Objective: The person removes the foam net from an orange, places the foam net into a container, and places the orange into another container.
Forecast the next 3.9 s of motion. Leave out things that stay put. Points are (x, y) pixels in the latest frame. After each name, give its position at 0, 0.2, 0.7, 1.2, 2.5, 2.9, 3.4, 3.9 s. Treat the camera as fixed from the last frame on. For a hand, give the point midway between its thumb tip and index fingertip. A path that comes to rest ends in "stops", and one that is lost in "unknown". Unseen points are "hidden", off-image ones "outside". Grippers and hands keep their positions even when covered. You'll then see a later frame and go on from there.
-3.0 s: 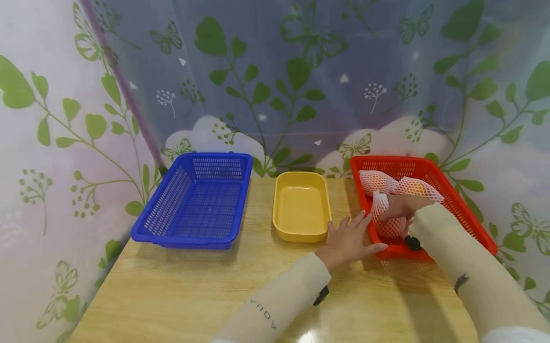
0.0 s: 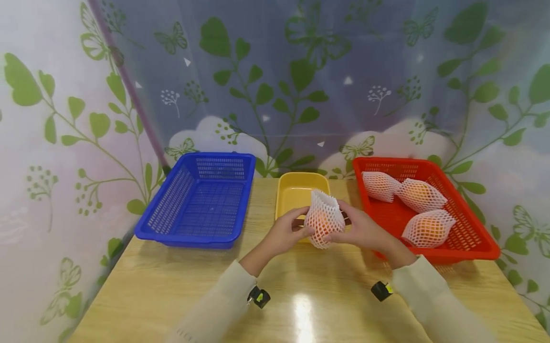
orange: (324, 225) (316, 236) (303, 259) stops
white foam net: (324, 220) (316, 230) (303, 254) stops
left hand: (312, 216) (306, 226) (296, 247) (296, 254) (296, 250) (298, 248) (299, 249) (295, 245)
right hand: (322, 218) (314, 229) (301, 251) (299, 254) (299, 249) stops

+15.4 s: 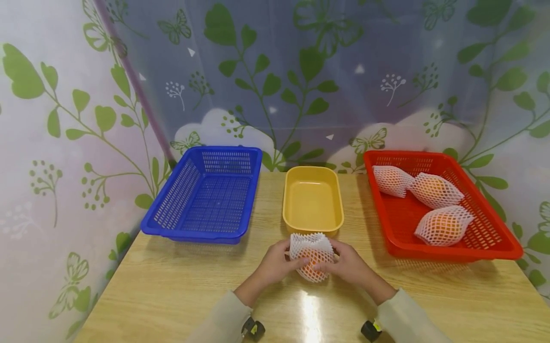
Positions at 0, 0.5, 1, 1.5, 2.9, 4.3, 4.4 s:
white foam net: (312, 256) (311, 253) (312, 255) (313, 252) (314, 249) (310, 244) (311, 244)

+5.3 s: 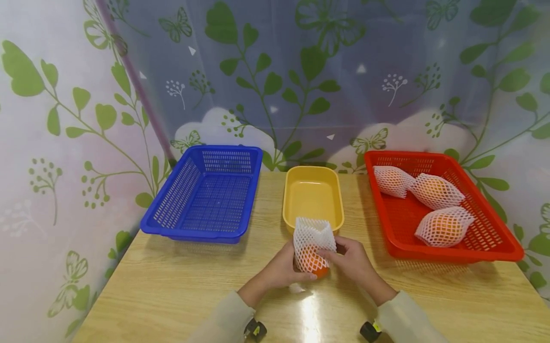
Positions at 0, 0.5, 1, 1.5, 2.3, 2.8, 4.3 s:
white foam net: (314, 244) (315, 240) (314, 238) (313, 238) (319, 224) (318, 198) (304, 207)
right hand: (317, 243) (318, 240) (316, 243) (315, 246) (321, 234) (319, 213) (311, 205)

